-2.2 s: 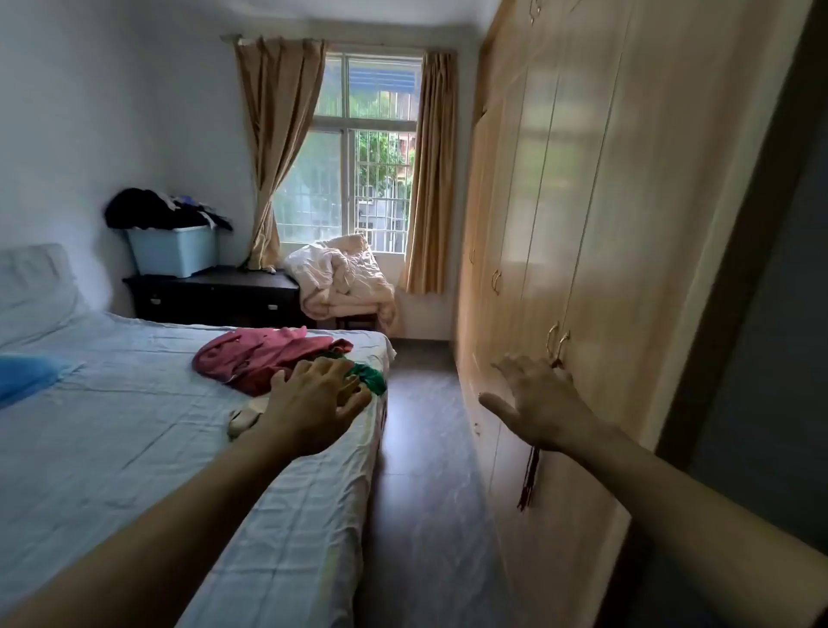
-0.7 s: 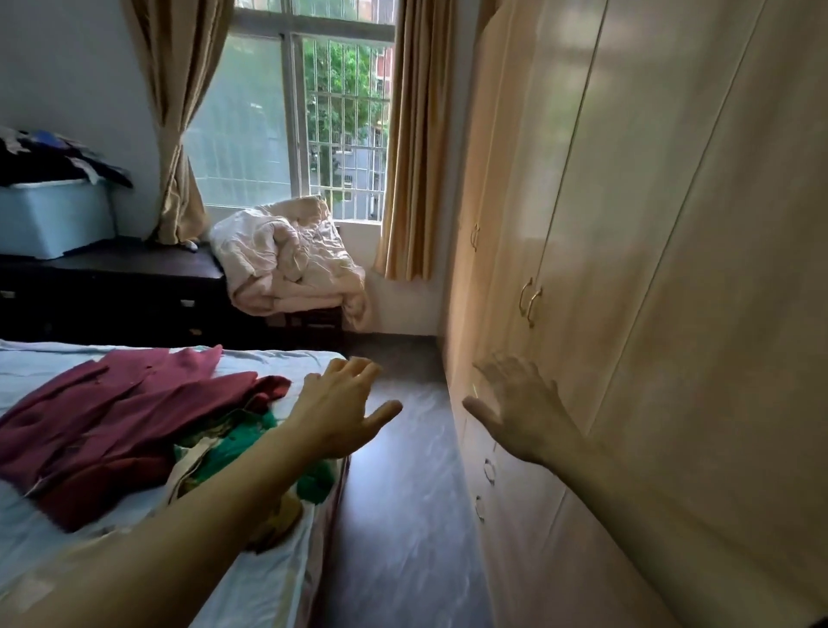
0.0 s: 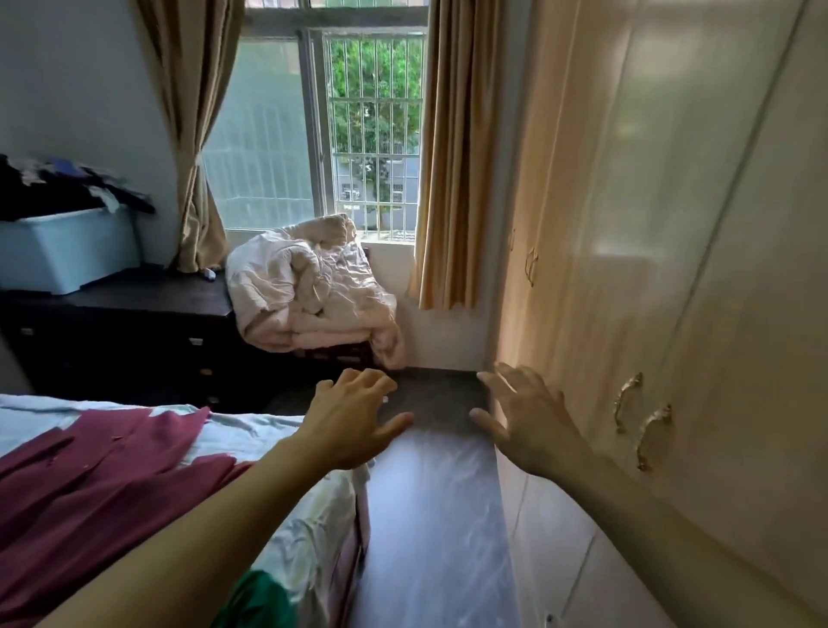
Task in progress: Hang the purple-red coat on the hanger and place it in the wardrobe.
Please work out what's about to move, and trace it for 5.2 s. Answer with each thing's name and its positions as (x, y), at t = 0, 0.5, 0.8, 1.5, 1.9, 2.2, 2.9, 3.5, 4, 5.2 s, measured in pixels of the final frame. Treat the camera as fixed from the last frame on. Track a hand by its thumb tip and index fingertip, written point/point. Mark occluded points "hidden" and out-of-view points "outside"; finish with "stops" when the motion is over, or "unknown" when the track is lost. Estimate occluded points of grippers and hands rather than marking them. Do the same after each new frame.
left hand: (414, 415)/(396, 381) (408, 303)/(397, 300) (410, 288)/(399, 287) (349, 258)/(336, 257) (301, 254)/(287, 252) (265, 259)/(248, 261) (185, 269)/(165, 281) (106, 303)/(88, 321) (81, 319)/(71, 332) outside
right hand: (472, 407)/(481, 370) (447, 295)/(453, 282) (438, 285)/(441, 272) (369, 247)/(365, 243) (315, 236)/(308, 237) (275, 245)/(265, 244) (187, 259)/(169, 258) (98, 294)/(71, 294) (47, 313)/(12, 318) outside

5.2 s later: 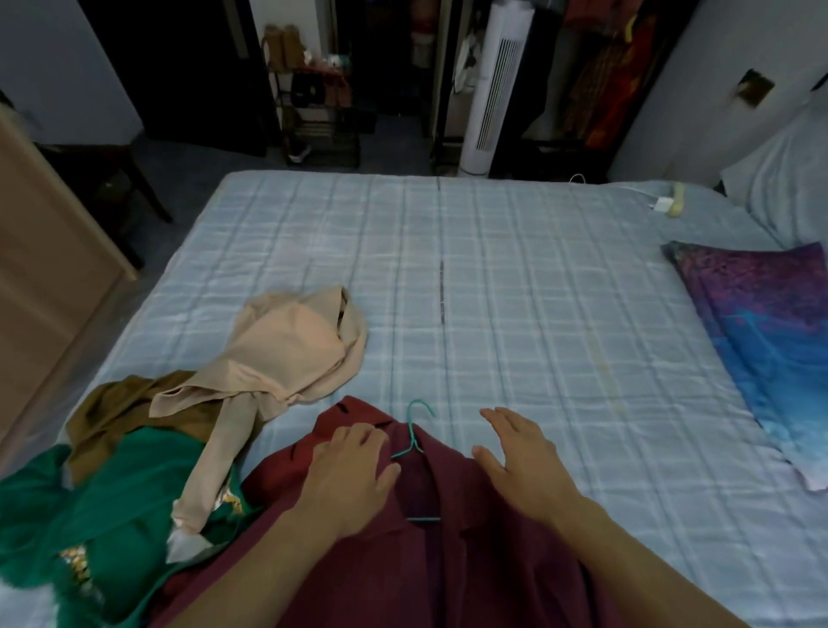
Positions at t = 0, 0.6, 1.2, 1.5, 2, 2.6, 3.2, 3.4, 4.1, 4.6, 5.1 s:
purple-red coat on a teal hanger: (420, 570) (419, 597) (410, 583) (413, 566) (465, 538) outside outside outside outside outside outside
left hand: (400, 458)/(388, 436) (386, 482)/(376, 448) (390, 459)/(383, 447) (412, 477)/(407, 456) outside/(581, 604) unknown
right hand: (477, 445)/(486, 405) (448, 474)/(453, 447) (455, 459)/(460, 456) (505, 483)/(503, 475) outside unknown

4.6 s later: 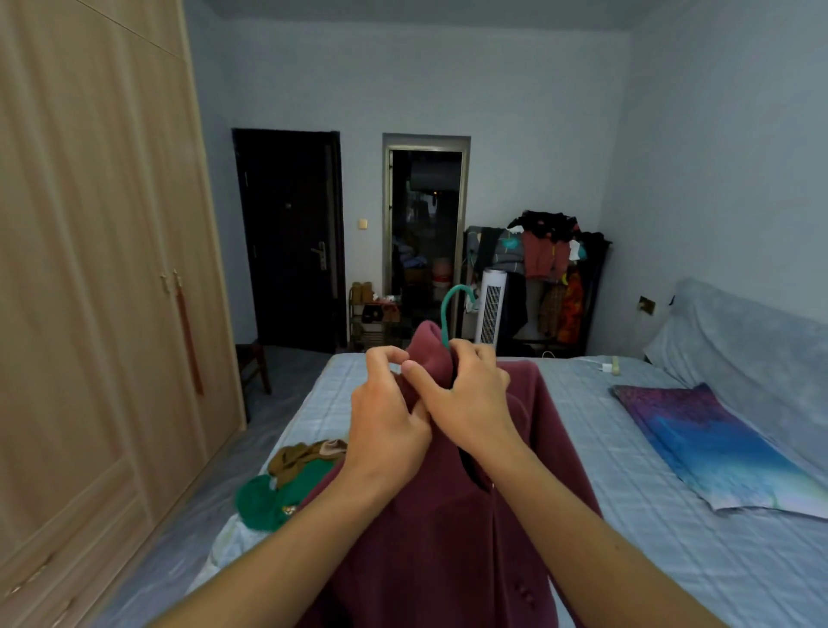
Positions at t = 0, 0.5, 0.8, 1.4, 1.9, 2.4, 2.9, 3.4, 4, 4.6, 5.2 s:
purple-red coat on a teal hanger: (446, 531) (451, 583) (466, 559) (462, 546) (449, 553) (411, 538) (383, 544) (380, 558) (230, 590) outside outside
left hand: (431, 392)/(413, 360) (490, 467)/(451, 414) (461, 473)/(463, 437) (434, 410)/(448, 405) (437, 423)/(430, 424) (382, 393)/(374, 382) (358, 391)/(355, 371) (355, 408)/(362, 370) (220, 435)/(219, 393) outside outside
right hand: (404, 364)/(446, 341) (454, 411)/(459, 395) (460, 401)/(472, 393) (453, 407)/(488, 404) (461, 419)/(471, 386) (480, 388)/(476, 395) (435, 390)/(458, 404) (418, 387)/(450, 410) (279, 407)/(313, 427) (23, 424)/(79, 424) outside

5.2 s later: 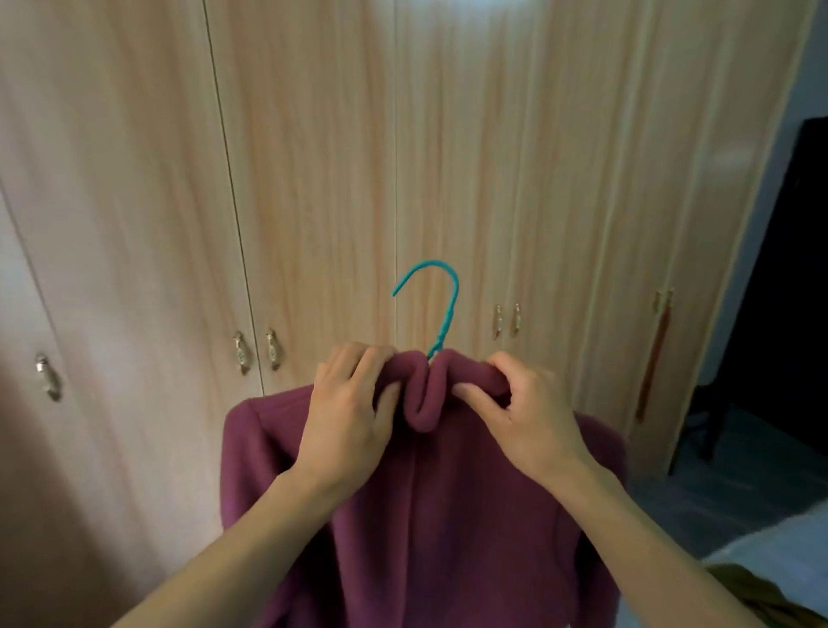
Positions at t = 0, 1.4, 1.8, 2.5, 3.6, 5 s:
purple-red coat on a teal hanger: (417, 518) (180, 406) (216, 388) (196, 401) (162, 419) (300, 455)
wooden wardrobe door hinged on the right: (317, 214) (317, 214) (317, 214) (321, 260) (319, 251) (420, 265)
left hand: (394, 386)/(398, 358) (163, 347)/(166, 331) (192, 349)/(195, 334) (167, 374)/(168, 360) (160, 378)/(164, 369) (297, 390)/(301, 375)
right hand: (456, 387)/(486, 392) (206, 341)/(208, 327) (229, 342)/(237, 331) (248, 348)/(262, 332) (260, 367)/(259, 343) (419, 391)/(440, 349)

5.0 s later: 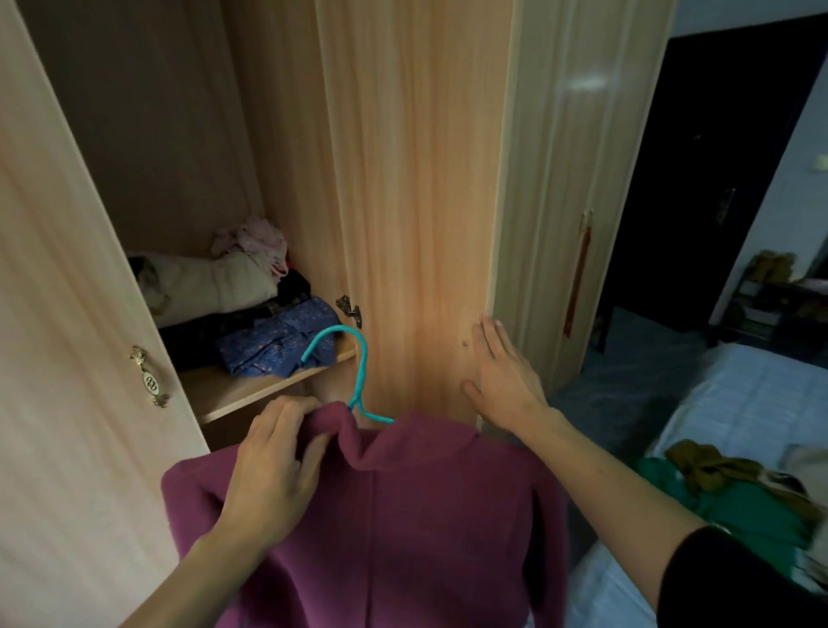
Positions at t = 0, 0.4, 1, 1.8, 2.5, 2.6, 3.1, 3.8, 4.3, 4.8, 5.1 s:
purple-red coat on a teal hanger: (375, 537) (368, 520) (341, 520) (316, 539) (308, 543) (308, 541) (304, 517) (245, 449) (266, 403) (280, 393) (270, 427)
wooden wardrobe door hinged on the left: (65, 363) (65, 363) (65, 363) (65, 363) (65, 363) (65, 363) (65, 363) (65, 363) outside outside outside
left hand: (326, 434)/(324, 407) (328, 424)/(326, 399) (306, 424)/(305, 402) (291, 423)/(296, 398) (278, 439)/(275, 411) (278, 438)/(275, 412) (262, 421)/(260, 390) (165, 342)/(159, 331) (161, 332)/(154, 309) (167, 329)/(164, 303) (161, 355)/(173, 310)
right hand: (464, 377)/(481, 318) (459, 371)/(475, 315) (398, 375)/(411, 334) (334, 410)/(332, 392) (320, 427)/(296, 406) (322, 423)/(305, 406) (318, 404)/(318, 396) (268, 368)/(256, 356) (280, 342)/(269, 326) (280, 336)/(272, 323) (262, 356)/(253, 342)

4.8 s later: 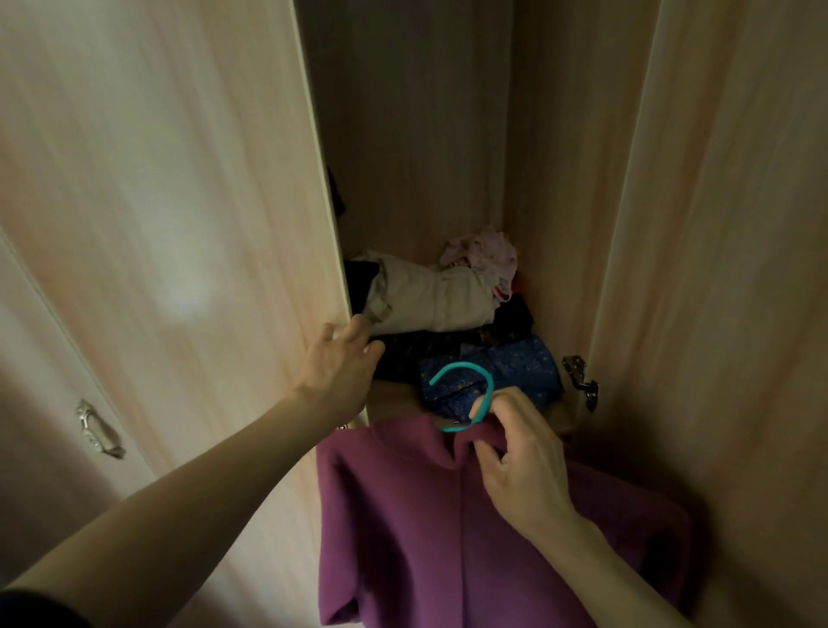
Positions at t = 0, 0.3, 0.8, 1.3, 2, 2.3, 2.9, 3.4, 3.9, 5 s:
purple-red coat on a teal hanger: (463, 537) (434, 614) outside outside outside outside outside outside outside (407, 350)
wooden wardrobe door hinged on the left: (194, 246) (99, 274) hidden hidden outside outside outside stops
left hand: (368, 374)/(373, 341) (347, 421)/(373, 368) (210, 579)/(259, 497) outside outside outside outside outside outside (284, 150)/(286, 33)
right hand: (483, 440)/(478, 421) (452, 479)/(445, 462) outside outside outside outside outside outside outside (538, 97)/(569, 35)

